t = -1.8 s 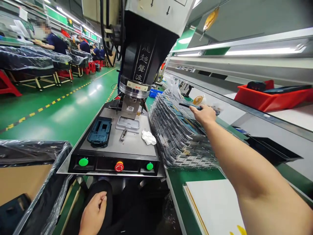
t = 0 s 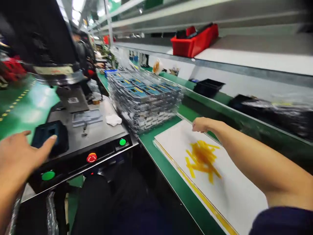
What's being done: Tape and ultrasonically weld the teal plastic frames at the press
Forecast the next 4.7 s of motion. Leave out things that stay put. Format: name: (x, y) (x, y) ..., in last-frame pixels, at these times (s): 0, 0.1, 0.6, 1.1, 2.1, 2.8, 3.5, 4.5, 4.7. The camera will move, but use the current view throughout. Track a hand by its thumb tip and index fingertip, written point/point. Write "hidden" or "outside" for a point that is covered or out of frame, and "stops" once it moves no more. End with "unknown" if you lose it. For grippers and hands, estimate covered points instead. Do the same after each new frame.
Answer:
teal plastic frame: (49, 133) (51, 137) (58, 156) (70, 184) (104, 194) (104, 191) (104, 192) (99, 179) (98, 179)
yellow tape strip: hidden hidden (193, 147) (184, 137) (107, 181) (102, 179) (102, 178) (99, 186) (98, 185)
right hand: (193, 132)/(195, 133) (200, 146)/(201, 145) (193, 148)/(196, 146) (187, 141)/(182, 136) (109, 172)/(113, 168) (108, 172)/(111, 173) (110, 173)/(109, 174) (109, 189)/(103, 191) (107, 191)/(104, 191)

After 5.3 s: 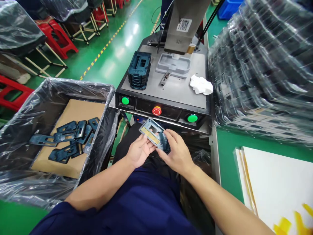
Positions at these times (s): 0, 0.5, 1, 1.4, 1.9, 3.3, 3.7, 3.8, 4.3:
teal plastic frame: (155, 134) (176, 80) (179, 62) (178, 64) hidden (176, 64) stops
yellow tape strip: (150, 136) (170, 82) (174, 64) (172, 66) hidden hidden hidden hidden hidden
left hand: (147, 134)/(153, 129) (141, 131)/(144, 134) (139, 131)/(144, 133) (139, 129)/(144, 132) (140, 130)/(146, 133) (184, 147)/(179, 150) unknown
right hand: (159, 148)/(162, 132) (178, 89)/(181, 80) (181, 66)/(182, 60) (178, 67)/(178, 62) unknown

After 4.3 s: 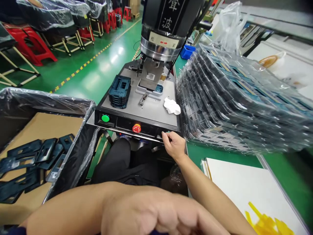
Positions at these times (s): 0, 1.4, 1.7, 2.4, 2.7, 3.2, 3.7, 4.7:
teal plastic frame: (153, 87) (146, 102) (136, 149) (138, 165) (136, 163) (135, 162) (132, 160) (298, 63)
yellow tape strip: hidden (143, 106) (134, 151) (138, 159) (135, 157) (134, 155) (132, 154) (303, 58)
left hand: outside/(198, 220) (126, 156)/(125, 154) (126, 151)/(122, 139) (135, 156)/(131, 153) (135, 156)/(129, 149) (125, 146)/(127, 145) (125, 148)/(123, 145) (125, 147)/(123, 145)
right hand: (164, 132)/(163, 137) (151, 111)/(151, 113) (143, 150)/(147, 155) (142, 159)/(141, 155) (142, 156)/(139, 154) (142, 153)/(138, 152) (139, 164)/(138, 150) (293, 65)/outside

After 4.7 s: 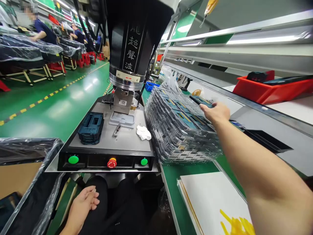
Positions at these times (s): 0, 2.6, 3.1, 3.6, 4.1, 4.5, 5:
teal plastic frame: (91, 123) (83, 183) (95, 212) (104, 210) (109, 210) (109, 205) (107, 198)
yellow tape strip: hidden (203, 193) (111, 190) (101, 200) (104, 201) (101, 200) (101, 202)
left hand: (99, 189)/(95, 187) (88, 205)/(95, 177) (98, 210)/(99, 202) (94, 200)/(105, 198) (102, 199)/(112, 196) (102, 200)/(112, 195) (100, 200)/(111, 192)
right hand: (199, 104)/(211, 105) (200, 189)/(196, 179) (118, 189)/(118, 183) (112, 201)/(106, 202) (109, 213)/(102, 214) (106, 216)/(99, 215) (107, 227)/(98, 210)

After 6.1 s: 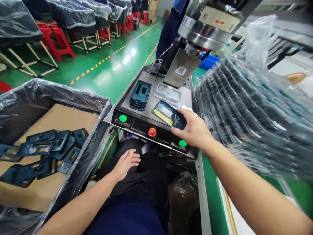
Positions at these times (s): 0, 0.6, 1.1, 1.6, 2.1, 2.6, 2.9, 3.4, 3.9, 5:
teal plastic frame: (170, 115) (171, 91) (170, 91) (168, 91) (170, 92) (170, 92) (170, 92) (170, 92) (170, 92) (168, 90)
yellow tape strip: (163, 117) (169, 94) (168, 94) (166, 94) (168, 94) (168, 94) (168, 94) hidden hidden hidden
left hand: (134, 152)/(135, 151) (130, 150)/(135, 150) (132, 149)/(136, 148) (134, 151)/(136, 150) (134, 154)/(134, 151) (134, 135)/(128, 121) (136, 139)/(130, 127) (136, 152)/(135, 144) (138, 152)/(138, 144) (140, 150)/(138, 143)
right hand: (173, 128)/(175, 110) (175, 100)/(176, 93) unknown

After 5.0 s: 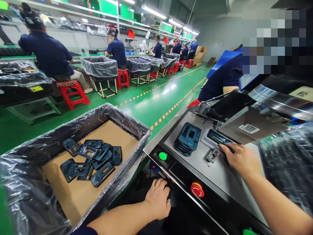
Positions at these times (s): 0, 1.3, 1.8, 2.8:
teal plastic frame: (221, 140) outside outside outside
left hand: (172, 204)/(170, 191) outside/(179, 234) (186, 228)/(178, 220) (185, 210)/(179, 221)
right hand: (221, 145)/(225, 146) outside outside (218, 233)/(197, 232)

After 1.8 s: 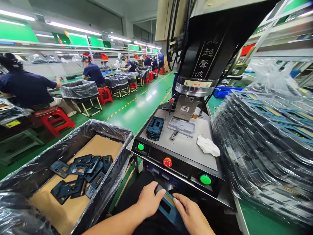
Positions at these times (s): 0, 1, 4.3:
teal plastic frame: (169, 208) (166, 202) outside
yellow tape strip: (169, 200) (165, 191) hidden
left hand: (164, 193)/(160, 192) (157, 177)/(157, 189) (155, 188)/(150, 185)
right hand: (173, 199)/(169, 198) (179, 183)/(171, 192) outside

